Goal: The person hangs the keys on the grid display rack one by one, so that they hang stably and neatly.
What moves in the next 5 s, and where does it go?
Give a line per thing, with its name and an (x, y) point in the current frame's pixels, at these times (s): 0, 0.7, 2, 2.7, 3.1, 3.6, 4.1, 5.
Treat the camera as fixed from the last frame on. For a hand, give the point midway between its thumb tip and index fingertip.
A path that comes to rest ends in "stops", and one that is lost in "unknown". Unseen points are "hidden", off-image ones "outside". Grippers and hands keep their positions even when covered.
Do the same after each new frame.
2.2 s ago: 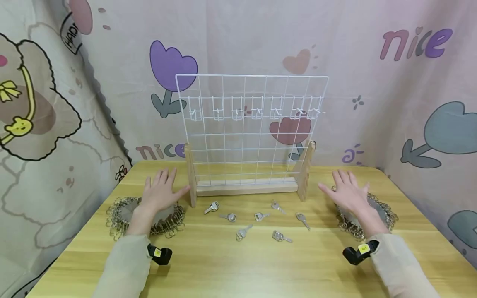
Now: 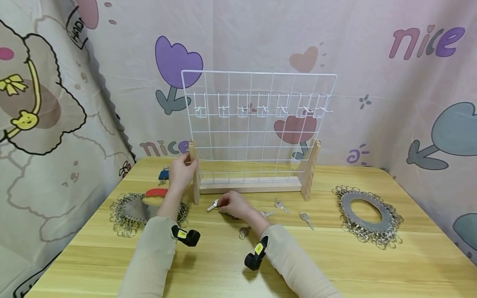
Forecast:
silver key with large ring: (214, 204) (214, 206) (225, 170) (206, 134) (197, 123) stops
right hand: (213, 211) (214, 208) (219, 164) (200, 125) (194, 113) (197, 111) (200, 117) (230, 161)

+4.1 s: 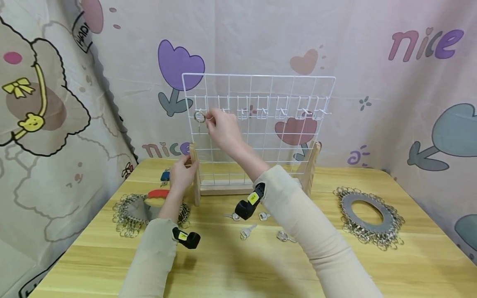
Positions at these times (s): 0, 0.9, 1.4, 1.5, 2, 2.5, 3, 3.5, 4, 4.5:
silver key with small ring: (233, 216) (233, 216) (233, 216) (233, 216) (232, 216) (230, 218) (237, 201) (231, 171) (219, 138) (218, 127)
right hand: (201, 118) (230, 162) (233, 200) (233, 205) (229, 220) (228, 222) (230, 197) (225, 164) (216, 134) (216, 115)

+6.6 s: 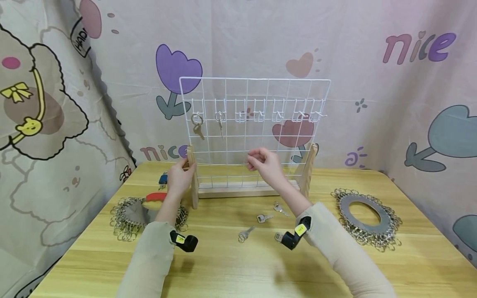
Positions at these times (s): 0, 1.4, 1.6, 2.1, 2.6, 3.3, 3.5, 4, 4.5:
short silver key with ring: (264, 218) (263, 217) (261, 218) (261, 218) (261, 211) (252, 185) (248, 176) (239, 151) (237, 135)
right hand: (243, 157) (258, 218) (256, 220) (255, 220) (256, 208) (247, 179) (243, 168) (236, 142) (235, 125)

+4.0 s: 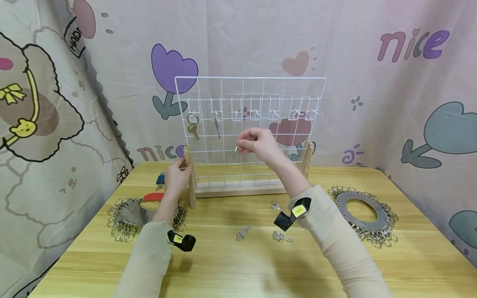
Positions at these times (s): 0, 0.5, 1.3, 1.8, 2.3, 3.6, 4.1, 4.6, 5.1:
short silver key with ring: (236, 151) (233, 134) (233, 125) stops
right hand: (232, 141) (231, 124) (232, 115) (234, 121) (244, 136) (240, 223) (234, 239) (233, 243) (233, 245)

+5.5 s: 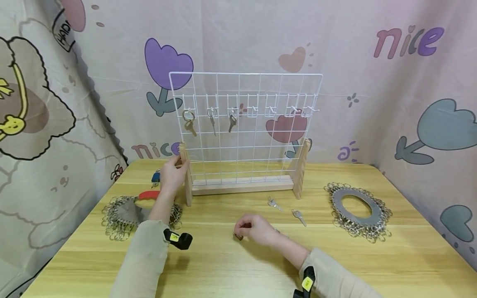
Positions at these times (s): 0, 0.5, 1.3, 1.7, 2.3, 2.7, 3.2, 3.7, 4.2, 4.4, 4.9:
silver key with small ring: (238, 236) (243, 232) (252, 190) (252, 168) (252, 141) (253, 134) (253, 129) (253, 125) stops
right hand: (230, 236) (234, 228) (248, 186) (249, 160) (251, 131) (251, 122) (252, 115) (252, 111) (254, 110) (253, 111) (259, 126)

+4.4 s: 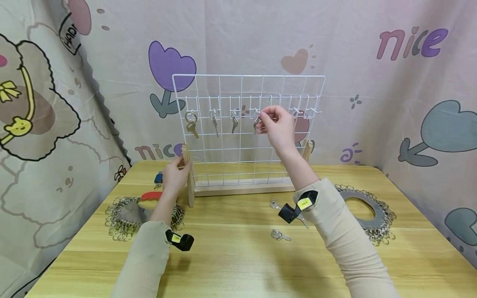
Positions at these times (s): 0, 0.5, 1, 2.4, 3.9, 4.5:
small silver key with ring: (275, 204) (275, 204) (275, 204) (275, 204) (290, 174) (289, 145)
right hand: (256, 113) (261, 127) (278, 157) (270, 202) (288, 168) (285, 134)

